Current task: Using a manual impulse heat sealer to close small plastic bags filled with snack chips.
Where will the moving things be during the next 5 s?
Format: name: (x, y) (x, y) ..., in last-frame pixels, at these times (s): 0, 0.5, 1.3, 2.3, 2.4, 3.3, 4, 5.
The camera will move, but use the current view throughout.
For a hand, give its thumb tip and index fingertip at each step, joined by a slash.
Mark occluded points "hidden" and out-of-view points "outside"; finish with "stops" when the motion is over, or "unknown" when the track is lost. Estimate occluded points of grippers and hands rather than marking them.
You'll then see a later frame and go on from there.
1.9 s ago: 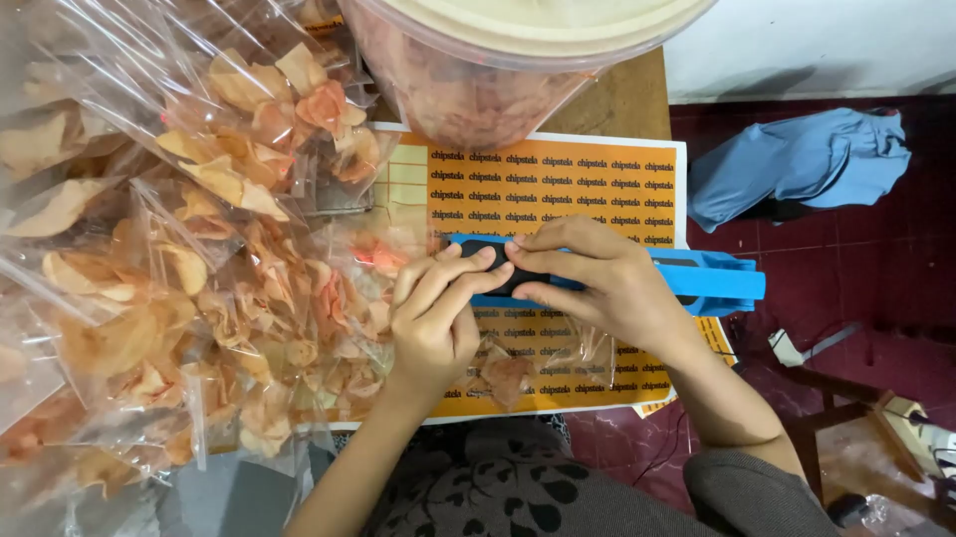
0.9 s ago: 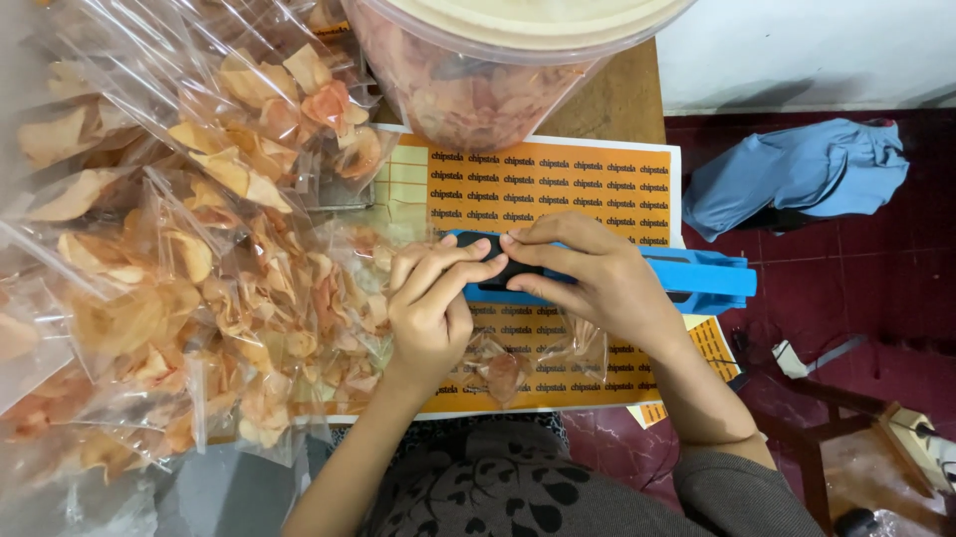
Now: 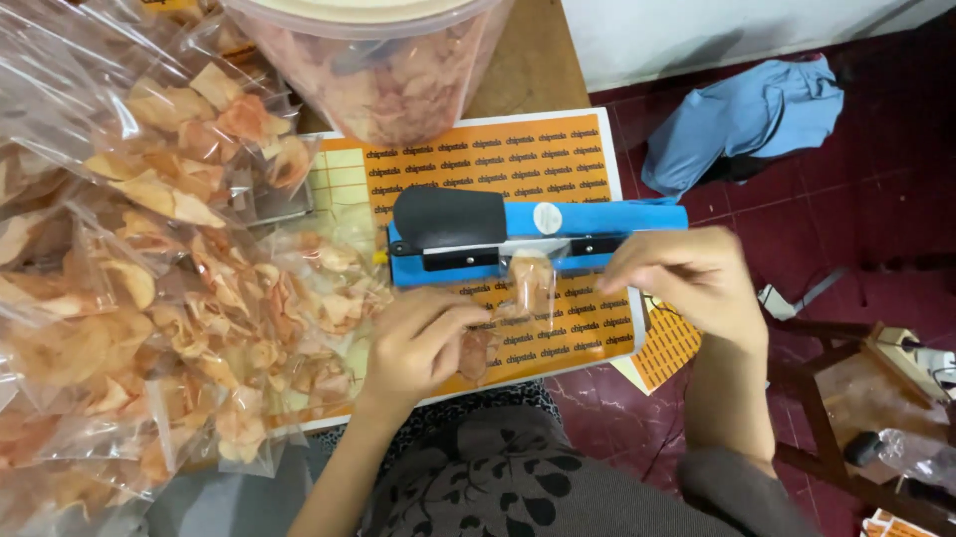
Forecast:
blue impulse heat sealer with black handle: (538, 236) (538, 236) (538, 236) (538, 236) (538, 236) (534, 237) (529, 237) (514, 236)
small clear bag of pale yellow chips: (530, 283) (537, 284) (482, 358) (545, 288) (547, 280) (538, 288) (527, 287) (527, 287)
left hand: (445, 307)/(492, 318) (489, 298)/(518, 286) (457, 328)/(482, 308) (441, 317)/(461, 300) (436, 309)/(462, 270) (411, 266)/(433, 231) (385, 272)/(426, 234) (395, 268)/(420, 249)
right hand: (630, 269)/(608, 294) (538, 293)/(529, 293) (473, 354)/(464, 379) (560, 258)/(538, 304) (564, 255)/(539, 298) (554, 276)/(534, 306) (575, 276)/(588, 314) (328, 225)/(348, 228)

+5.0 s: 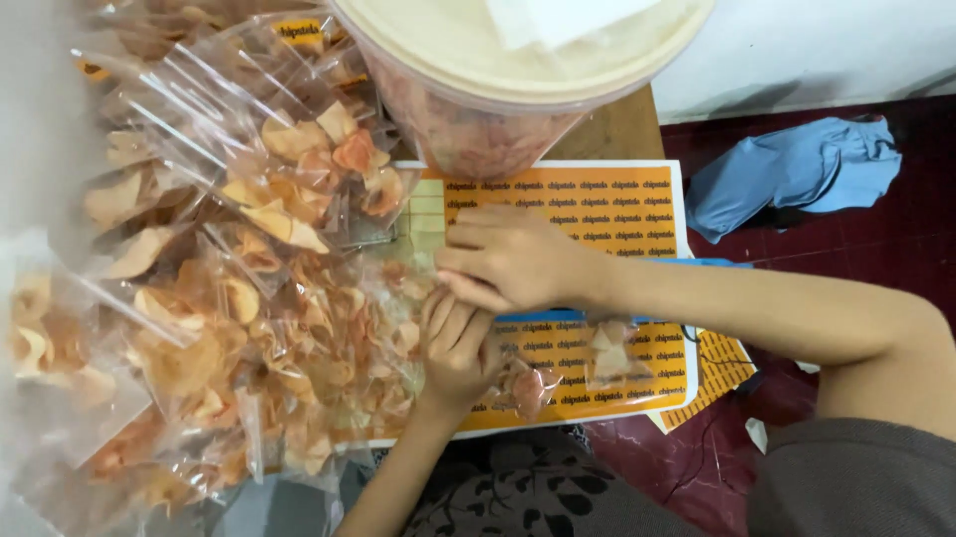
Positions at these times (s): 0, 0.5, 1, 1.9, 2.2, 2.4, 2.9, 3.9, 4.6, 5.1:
blue impulse heat sealer with black handle: (586, 291) (581, 290) (581, 291) (592, 302) (615, 297) stops
small clear bag of pale yellow chips: (612, 351) (612, 351) (612, 351) (612, 351) (612, 351) (612, 351) (598, 342) (525, 386) (460, 383) (436, 420)
left hand: (478, 314)/(504, 299) (482, 308)/(508, 293) (479, 306)/(508, 291) (495, 334)/(536, 311) (516, 381)/(541, 380) (531, 362)/(543, 390) (549, 346)/(555, 358) (505, 383)/(495, 341) (492, 452)/(437, 397) (454, 433)/(446, 406)
right hand: (439, 278)/(447, 277) (441, 272)/(458, 276) (446, 270)/(466, 278) (463, 288)/(468, 284) (638, 339)/(603, 340) (669, 371)/(666, 406) (610, 348)/(592, 364) (531, 418)/(517, 406) (492, 394)/(493, 374) (487, 428)/(485, 395)

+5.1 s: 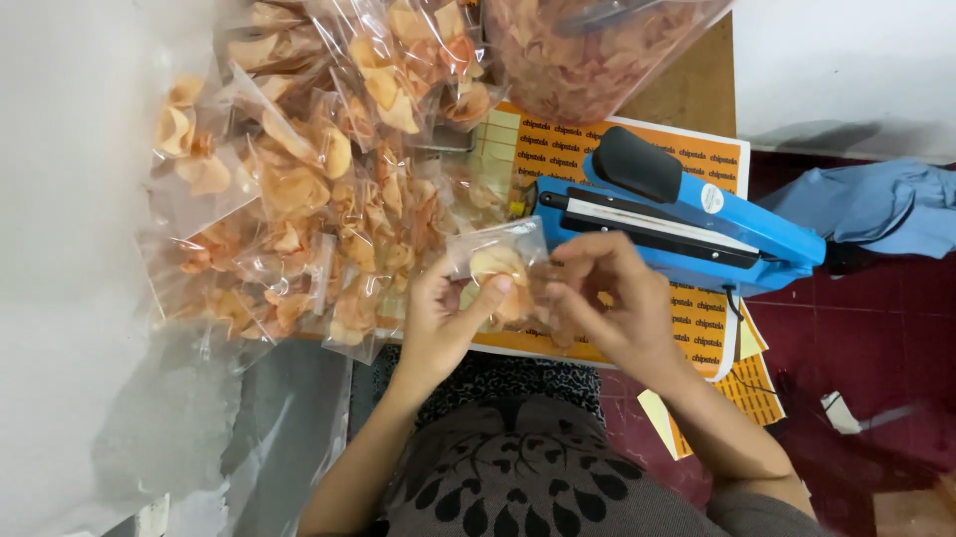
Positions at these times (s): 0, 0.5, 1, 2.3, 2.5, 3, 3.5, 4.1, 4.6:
small clear bag of pale yellow chips: (500, 274) (519, 300) (516, 306) (463, 262) (443, 259) (446, 254) (446, 256) (295, 160) (187, 74)
left hand: (517, 284)/(512, 263) (535, 322)/(531, 297) (532, 335)/(529, 312) (456, 268)/(455, 251) (422, 248)/(429, 230) (354, 233)/(418, 208) (369, 279)/(376, 223) (274, 217)/(251, 161) (200, 199)/(67, 102)
right hand: (547, 287)/(554, 252) (541, 292)/(541, 286) (527, 298)/(520, 291) (476, 300)/(478, 245) (479, 282)/(455, 243) (485, 294)/(477, 219) (482, 295)/(477, 229) (355, 276)/(296, 209) (229, 209)/(162, 63)

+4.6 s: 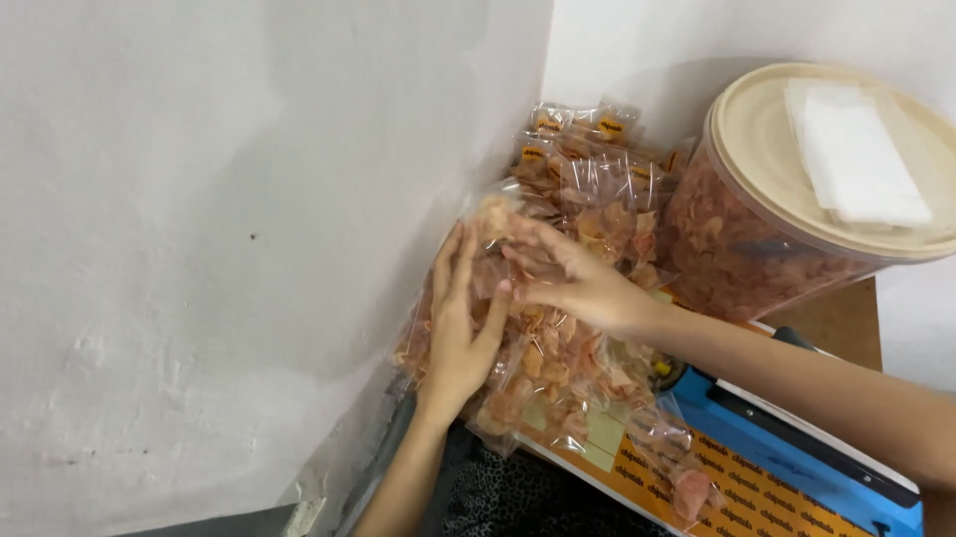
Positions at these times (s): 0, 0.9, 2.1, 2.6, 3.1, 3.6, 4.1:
small clear bag of reddish-orange chips: (686, 485) hidden (679, 500) outside outside outside (721, 509)
left hand: (506, 286)/(474, 222) (566, 324)/(616, 295) (660, 472)/(631, 387) (713, 512)/(724, 493) outside (743, 515)/(737, 463) (719, 485)/(731, 469)
right hand: (509, 297)/(504, 213) (588, 474)/(554, 400) (691, 503)/(683, 475) (734, 527)/(736, 524) outside (750, 515)/(753, 535) (732, 484)/(732, 473)

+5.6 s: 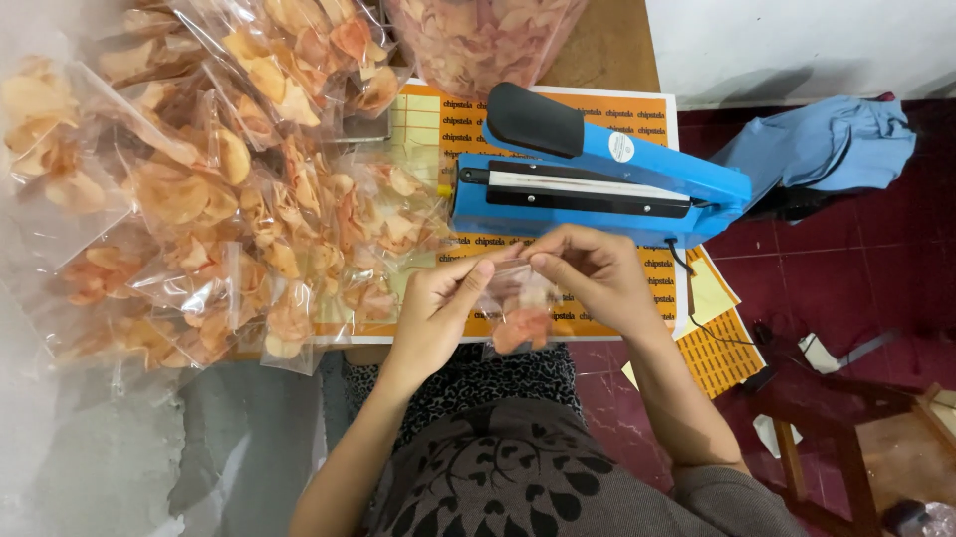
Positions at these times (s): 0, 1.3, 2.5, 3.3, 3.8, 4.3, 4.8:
blue impulse heat sealer with black handle: (597, 178) (597, 178) (597, 178) (602, 187) stops
small clear bag of reddish-orange chips: (521, 312) (539, 265) (596, 226) (597, 223) (593, 225) (597, 215) (593, 187)
left hand: (489, 262)/(518, 247) (530, 255)/(540, 245) (514, 204)/(551, 206) (530, 149)/(555, 113) (505, 163)/(533, 134) (491, 168)/(518, 145) (490, 165)/(518, 145)
right hand: (532, 260)/(524, 263) (569, 243)/(585, 213) (604, 249)/(596, 211) (597, 247)/(595, 203) (596, 250)/(595, 206) (635, 232)/(618, 212) (579, 154)/(570, 147)

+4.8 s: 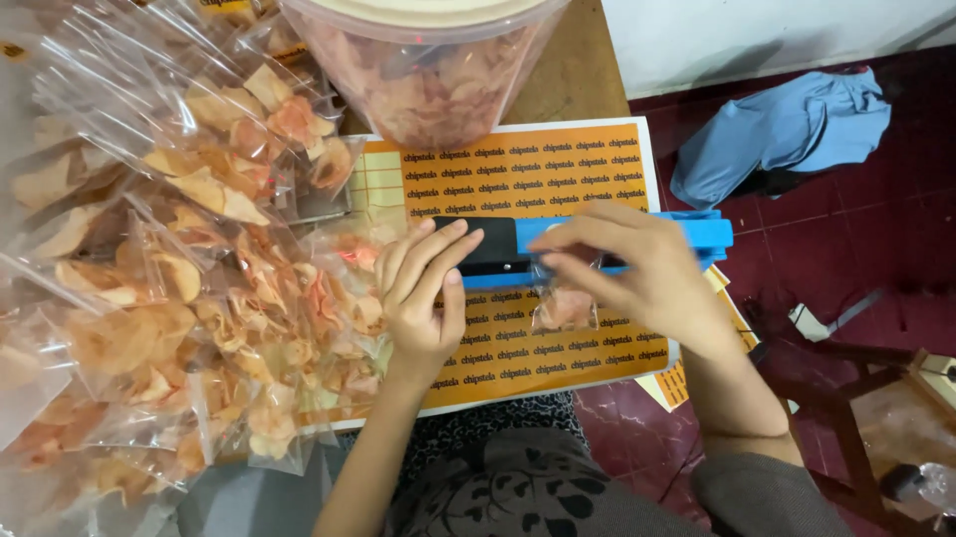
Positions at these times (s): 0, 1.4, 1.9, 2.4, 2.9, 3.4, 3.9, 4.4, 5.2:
small clear bag of reddish-orange chips: (565, 303) (565, 303) (565, 303) (566, 291) (554, 311) (539, 357) (538, 331) (568, 298) (572, 293)
left hand: (451, 266)/(480, 236) (440, 266)/(476, 238) (460, 335)/(489, 293) (503, 306)/(529, 297) (505, 307)/(528, 295) (518, 333)/(523, 322) (529, 309)/(515, 312) (493, 332)/(524, 322) (476, 231)/(502, 205)
right hand: (544, 258)/(533, 250) (474, 252)/(473, 220) (692, 247)/(641, 217) (606, 268)/(555, 308) (579, 290)/(558, 335) (530, 328)/(507, 365) (557, 342)/(531, 364) (591, 293)/(584, 348) (588, 293)/(580, 338)

